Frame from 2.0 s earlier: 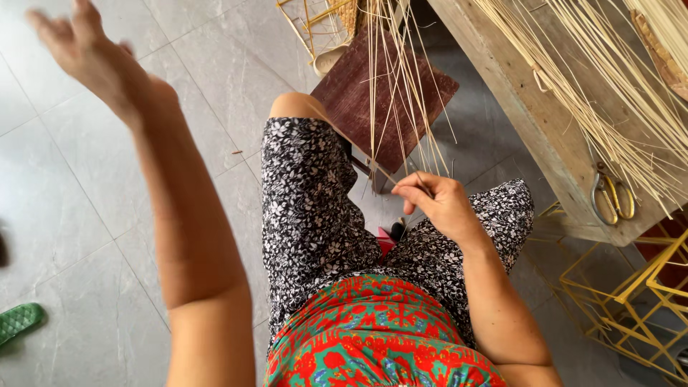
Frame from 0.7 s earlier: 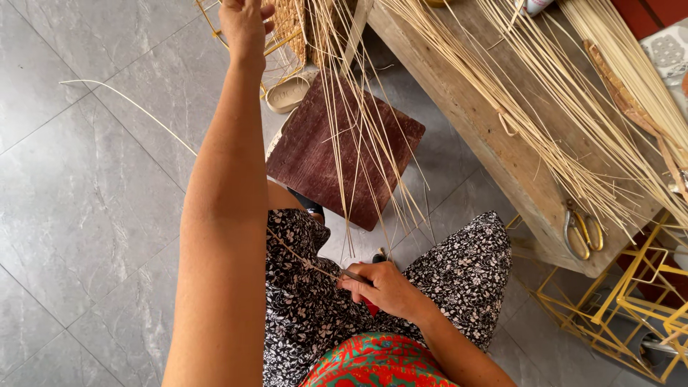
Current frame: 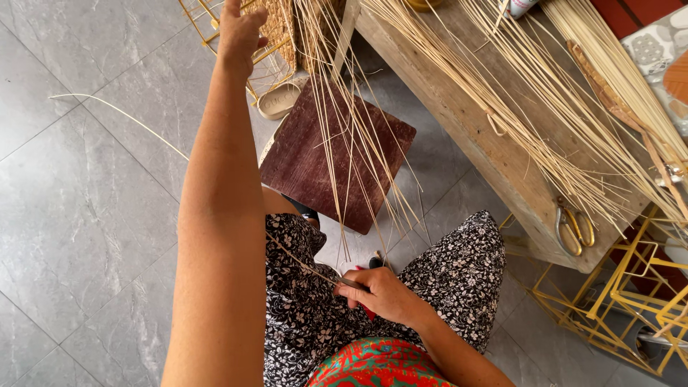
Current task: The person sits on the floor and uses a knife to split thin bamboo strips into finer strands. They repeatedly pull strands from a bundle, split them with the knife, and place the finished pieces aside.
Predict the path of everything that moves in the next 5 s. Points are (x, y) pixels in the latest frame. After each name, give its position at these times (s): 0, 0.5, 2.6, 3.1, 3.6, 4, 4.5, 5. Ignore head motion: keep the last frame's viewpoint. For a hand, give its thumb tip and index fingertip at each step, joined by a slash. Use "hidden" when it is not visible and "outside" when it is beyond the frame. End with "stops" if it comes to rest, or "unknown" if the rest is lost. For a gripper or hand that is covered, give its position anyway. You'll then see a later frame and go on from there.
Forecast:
black-handled knife: (356, 286) (354, 280) (380, 323) (396, 345) (408, 349) (407, 348) (461, 339) outside
long thin bamboo strip: (185, 157) (185, 149) (275, 272) (284, 284) (301, 310) (246, 283) (299, 327) outside
thin pale bamboo strand: hidden hidden hidden hidden (304, 181) (361, 220) hidden hidden
left hand: (266, 6)/outside outside unknown
right hand: (344, 291)/(345, 299) (340, 285)/(346, 295) (366, 329)/(362, 329) (381, 354)/(378, 355) (393, 359)/(389, 361) (397, 355)/(386, 354) (444, 346)/(441, 337) outside

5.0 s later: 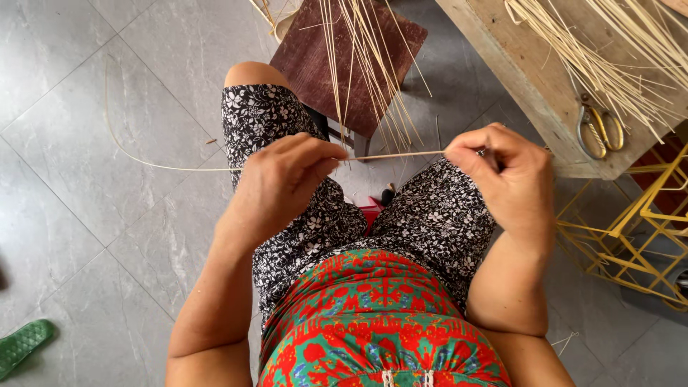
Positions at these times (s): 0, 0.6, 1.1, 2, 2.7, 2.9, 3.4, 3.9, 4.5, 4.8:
black-handled knife: (489, 158) (404, 211) (423, 207) (403, 210) (399, 215) (397, 214) (396, 221) stops
long thin bamboo strip: (210, 170) (178, 193) (181, 198) (149, 204) (180, 193) (182, 193) (179, 196) stops
left hand: (340, 163)/(344, 153) (377, 169)/(385, 154) (372, 171)/(385, 156) (370, 168)/(368, 150) (376, 167)/(387, 155) (375, 168)/(383, 153) (377, 173)/(377, 154) (375, 173)/(376, 156) (379, 175)/(376, 158) (380, 177)/(377, 157)
right hand: (449, 151)/(456, 147) (443, 176)/(379, 173) (452, 193)/(415, 140) (427, 186)/(413, 150) (421, 186)/(403, 144) (419, 187)/(400, 147) (418, 199)/(397, 158) (421, 202)/(400, 163) stops

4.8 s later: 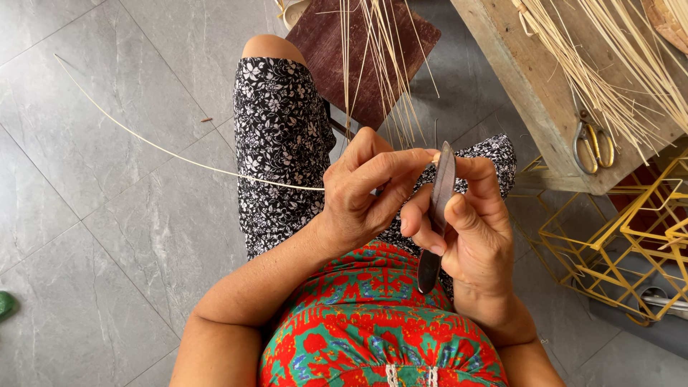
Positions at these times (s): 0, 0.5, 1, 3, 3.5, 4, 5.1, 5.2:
black-handled knife: (437, 216) (436, 213) (435, 210) (402, 193) (425, 193) (397, 210) (418, 198) (417, 198)
long thin bamboo strip: (220, 171) (222, 170) (223, 170) (410, 119) (459, 111) (510, 57) (449, 98) (451, 94)
fine bamboo strand: hidden hidden hidden (451, 96) hidden hidden (469, 48) (472, 46)
left hand: (422, 170)/(427, 148) (420, 172)/(427, 148) (418, 166)/(422, 148) (509, 64)/(482, 21) (424, 123)/(426, 114) (490, 66)/(461, 69) (407, 121)/(389, 106) (415, 125)/(399, 105)
right hand: (463, 199)/(448, 159) (460, 196)/(446, 166) (459, 182)/(443, 147) (398, 144)/(376, 121) (435, 142)/(410, 93) (382, 151)/(377, 155) (420, 143)/(400, 116) (418, 144)/(401, 120)

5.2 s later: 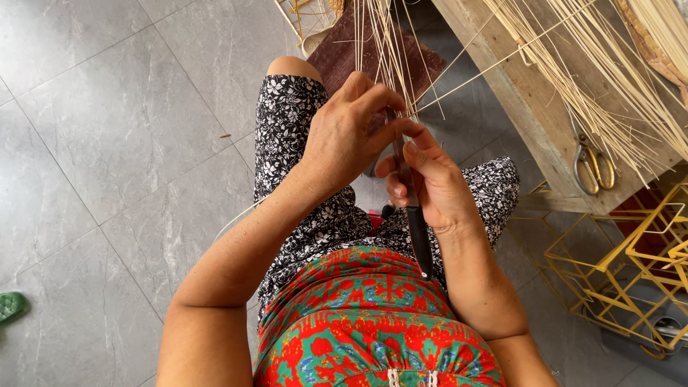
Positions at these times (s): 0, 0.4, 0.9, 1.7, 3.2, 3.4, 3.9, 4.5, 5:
black-handled knife: (412, 193) (431, 190) (503, 217) (564, 221) (337, 211) (359, 206) (476, 190) (504, 207) (514, 217)
long thin bamboo strip: (441, 98) (452, 115) (510, 162) (612, 186) (174, 90) (173, 52) (396, 131) (297, 170) (295, 172)
fine bamboo strand: (457, 57) (446, 47) (356, 72) hidden hidden hidden hidden hidden hidden
left hand: (408, 122)/(394, 105) (386, 116)/(378, 116) (411, 126)/(403, 132) (627, 56)/(599, 65) outside outside (272, 119)/(257, 98) (382, 185)/(392, 175) (443, 196)/(465, 172)
right hand: (413, 144)/(399, 123) (441, 145)/(420, 126) (520, 193)/(490, 164) (580, 216)/(548, 183) (308, 226)/(292, 197) (322, 207)/(318, 211) (446, 187)/(441, 185) (465, 197)/(461, 188) (563, 208)/(500, 148)

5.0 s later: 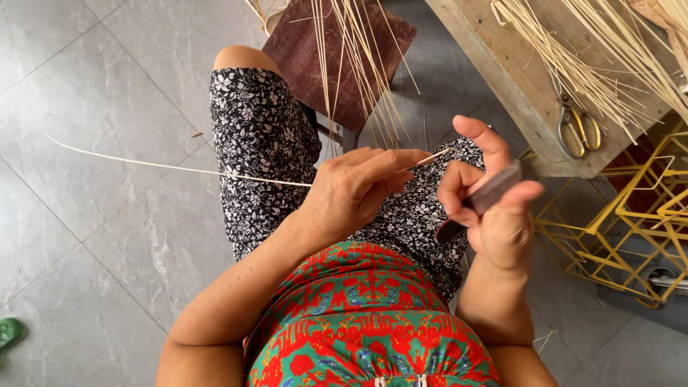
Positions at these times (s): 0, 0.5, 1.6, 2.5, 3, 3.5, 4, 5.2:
black-handled knife: (480, 200) (449, 228) (443, 226) (443, 226) (434, 220) (429, 214) (433, 213) (421, 207)
long thin bamboo strip: (231, 175) (234, 191) (219, 208) (214, 211) (218, 214) (218, 216) (217, 220) (186, 281)
left hand: (405, 181)/(424, 153) (408, 191)/(434, 142) (409, 189)/(435, 139) (408, 184)/(429, 135) (401, 171)/(430, 124) (403, 170)/(429, 120) (396, 164)/(424, 124) (390, 151)/(389, 119)
right hand: (531, 188)/(462, 121) (470, 199)/(450, 145) (462, 199)/(440, 154) (463, 194)/(441, 150) (453, 190)/(437, 145) (445, 183)/(440, 138) (456, 177)/(439, 137) (429, 160)/(406, 128)

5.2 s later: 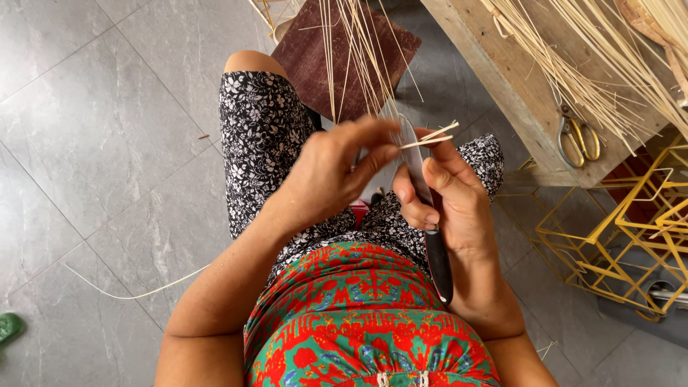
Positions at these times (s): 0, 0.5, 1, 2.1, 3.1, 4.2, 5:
black-handled knife: (427, 206) (404, 231) (393, 200) (397, 191) (388, 201) (408, 198) (386, 215)
long thin bamboo strip: (199, 271) (475, 85) (379, 133) (349, 135) (349, 134) (373, 131) (395, 98)
left hand: (399, 151)/(398, 121) (457, 94)/(437, 87) (425, 61)/(414, 42) (399, 74)/(379, 67) (423, 36)/(402, 34) (436, 67)/(428, 59) unknown
right hand: (436, 161)/(413, 130) (391, 169)/(363, 161) (377, 153)/(354, 133) (379, 138)/(365, 131) (360, 152)/(348, 147) (389, 148)/(374, 139) (360, 172)/(350, 169)

